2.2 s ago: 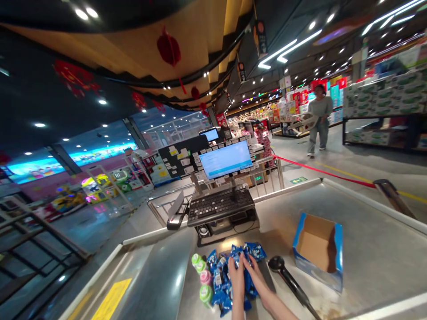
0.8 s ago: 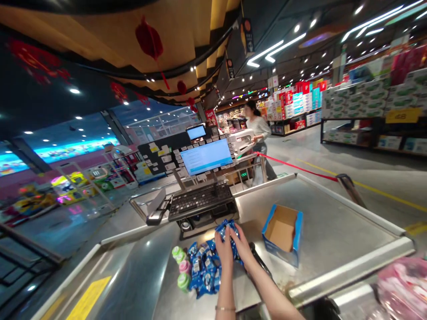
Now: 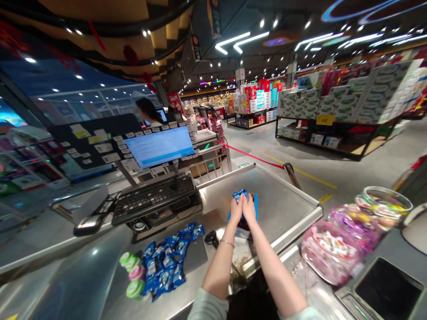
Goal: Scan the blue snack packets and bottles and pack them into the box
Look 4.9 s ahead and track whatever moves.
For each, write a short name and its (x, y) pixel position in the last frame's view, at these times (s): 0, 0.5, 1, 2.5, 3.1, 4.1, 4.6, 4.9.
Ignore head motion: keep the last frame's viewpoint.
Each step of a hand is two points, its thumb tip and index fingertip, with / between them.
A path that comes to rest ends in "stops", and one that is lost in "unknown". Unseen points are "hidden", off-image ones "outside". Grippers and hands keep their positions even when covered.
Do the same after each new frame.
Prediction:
first bunch of blue snack packets: (240, 196) (245, 202) (243, 211) (245, 223) (245, 223) (245, 223) (245, 223) hidden
second bunch of blue snack packets: hidden hidden hidden (172, 270) (174, 273) (174, 271) (187, 247) (236, 208)
left hand: (242, 196)/(243, 197) (247, 203)/(244, 199) (240, 204)/(242, 199) (188, 286)/(169, 269) (180, 288)/(171, 274) (179, 280)/(176, 272) (185, 251)/(179, 248) (233, 211)/(228, 206)
right hand: (244, 196)/(247, 193) (241, 199)/(244, 196) (246, 198)/(248, 192) (174, 265)/(170, 245) (182, 268)/(174, 255) (179, 259)/(174, 254) (188, 233)/(188, 228) (241, 198)/(240, 193)

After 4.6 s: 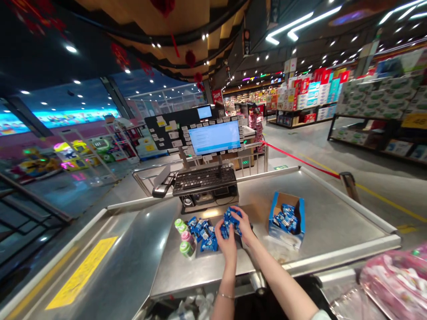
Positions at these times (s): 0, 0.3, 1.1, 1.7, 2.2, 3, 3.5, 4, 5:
second bunch of blue snack packets: (230, 223) (281, 201) (279, 212) hidden hidden hidden hidden hidden hidden
third bunch of blue snack packets: (202, 233) (202, 233) (202, 233) (204, 229) (212, 234) (216, 235) (215, 230) (217, 228) (284, 211)
left hand: (229, 225)/(224, 222) (279, 203)/(272, 198) (272, 201)/(275, 199) (219, 232)/(209, 223) (206, 218)/(201, 214) (210, 227)/(207, 222) (210, 225)/(209, 222) (208, 223)/(208, 218) (272, 209)/(274, 203)
right hand: (232, 212)/(231, 208) (288, 192)/(287, 187) (285, 200)/(284, 193) (225, 224)/(226, 212) (210, 242)/(211, 222) (216, 245)/(219, 223) (216, 242)/(212, 220) (219, 236)/(211, 217) (288, 204)/(292, 194)

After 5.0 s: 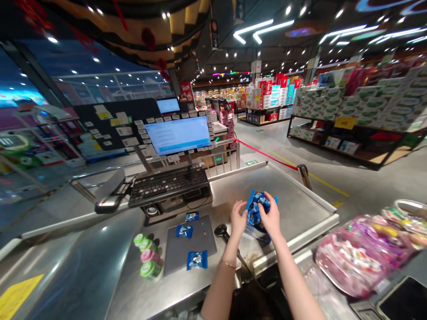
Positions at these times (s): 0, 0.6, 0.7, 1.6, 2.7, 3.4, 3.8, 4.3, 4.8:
small bunch of blue snack packets: hidden (196, 263) (196, 261) (209, 242) (209, 269) (262, 206) hidden hidden hidden
small green bottle: (150, 269) (150, 269) (150, 269) (150, 269) (150, 269) (150, 269) (150, 269) (150, 269) (159, 268)
small green bottle: (145, 245) (145, 245) (145, 245) (145, 245) (145, 245) (145, 245) (145, 245) (145, 245) (164, 240)
small green bottle: (139, 240) (139, 240) (139, 240) (139, 240) (139, 240) (139, 240) (139, 240) (139, 240) (162, 231)
left hand: (245, 212)/(247, 205) (193, 228)/(187, 222) (198, 224)/(191, 216) (210, 251)/(208, 238) (213, 270)/(207, 259) (260, 205)/(260, 198) (238, 213)/(238, 205) (177, 251)/(174, 245) (153, 262)/(145, 259)
right hand: (260, 205)/(263, 194) (198, 274)/(192, 256) (199, 269)/(193, 255) (210, 235)/(209, 234) (261, 219)/(252, 203) (275, 208)/(272, 201) (256, 215)/(251, 202) (223, 222)/(219, 216) unknown

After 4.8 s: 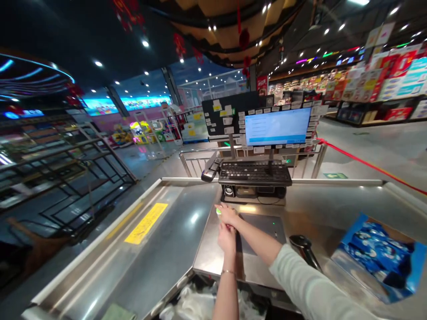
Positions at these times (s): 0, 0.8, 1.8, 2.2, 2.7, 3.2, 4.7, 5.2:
small green bottle: (237, 233) (249, 237) (325, 237) (365, 238) (367, 236) (299, 234) (285, 239) (279, 242)
small pink bottle: (234, 221) (245, 222) (372, 227) (366, 241) stops
small green bottle: (243, 214) (277, 219) (388, 227) (394, 235) stops
small green bottle: (242, 206) (278, 208) (385, 212) (387, 219) stops
black handheld barcode scanner: (301, 244) (301, 244) (301, 244) (301, 244) (301, 244) (309, 241) (320, 262) (314, 257)
left hand: (232, 225)/(225, 219) (247, 220)/(239, 217) (374, 221)/(362, 214) (374, 244)/(358, 224) (371, 239)/(361, 226) (293, 234)/(287, 231) (281, 242)/(274, 235) (275, 241)/(268, 233)

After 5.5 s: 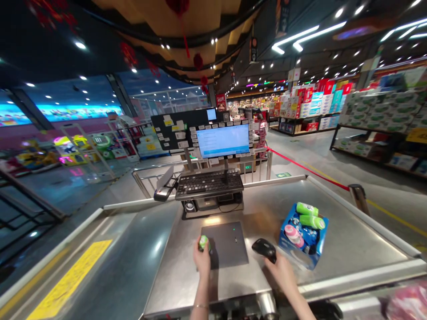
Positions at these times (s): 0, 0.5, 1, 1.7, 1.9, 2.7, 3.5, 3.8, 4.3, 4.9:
small green bottle: (204, 244) (194, 236) stops
small pink bottle: (294, 236) (294, 236) (282, 229) (267, 219) (250, 224) (245, 227) (193, 251) (192, 249) (191, 244) (191, 244)
small green bottle: (312, 221) (312, 221) (312, 221) (312, 221) (312, 221) (312, 221) (312, 221) (312, 221) (308, 214) (290, 210)
black handheld barcode scanner: (264, 249) (260, 243) (304, 234) (318, 236) (287, 239) (273, 243) (262, 250) (271, 245) (332, 232) (323, 235)
left hand: (208, 241)/(202, 237) (200, 233)/(194, 227) (289, 226)/(292, 217) (264, 219)/(262, 218) (244, 221)/(247, 221) (240, 224)/(242, 226) (197, 249)/(189, 245) (208, 236)/(195, 230) (314, 224)/(315, 214) (290, 206)/(286, 204)
right hand: (267, 256)/(268, 257) (261, 249)/(261, 251) (298, 237)/(299, 247) (310, 241)/(310, 247) (289, 249)/(288, 242) (278, 254)/(276, 246) (264, 259)/(264, 256) (273, 253)/(273, 251) (321, 235)/(319, 244) (319, 244)/(320, 243)

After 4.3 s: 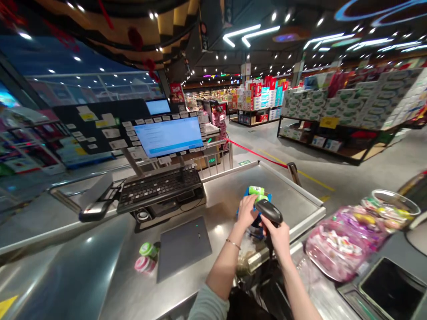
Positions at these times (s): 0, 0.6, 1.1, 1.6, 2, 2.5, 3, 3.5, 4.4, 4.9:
small green bottle: (258, 198) (243, 198) (214, 218) (204, 225) (157, 280) (150, 266) (146, 270) stops
small green bottle: (256, 190) (256, 190) (256, 190) (256, 190) (256, 190) (256, 190) (256, 190) (258, 190) (196, 232) (195, 237)
black handheld barcode scanner: (269, 212) (265, 215) (237, 230) (232, 232) (220, 245) (218, 248) (270, 215) (280, 213) (230, 240) (221, 248)
left hand: (260, 207)/(260, 198) (240, 196)/(238, 194) (208, 219)/(205, 215) (200, 226)/(196, 221) (160, 274)/(154, 272) (157, 264)/(144, 262) (249, 209)/(252, 198) (259, 194)/(260, 188) (190, 236)/(194, 225) (187, 237)/(195, 229)
right hand: (261, 216)/(262, 224) (262, 223)/(264, 221) (240, 238)/(240, 234) (233, 241)/(234, 237) (222, 252)/(223, 253) (219, 255)/(221, 255) (263, 220)/(266, 221) (274, 219)/(276, 221) (232, 250)/(231, 248) (224, 258)/(224, 257)

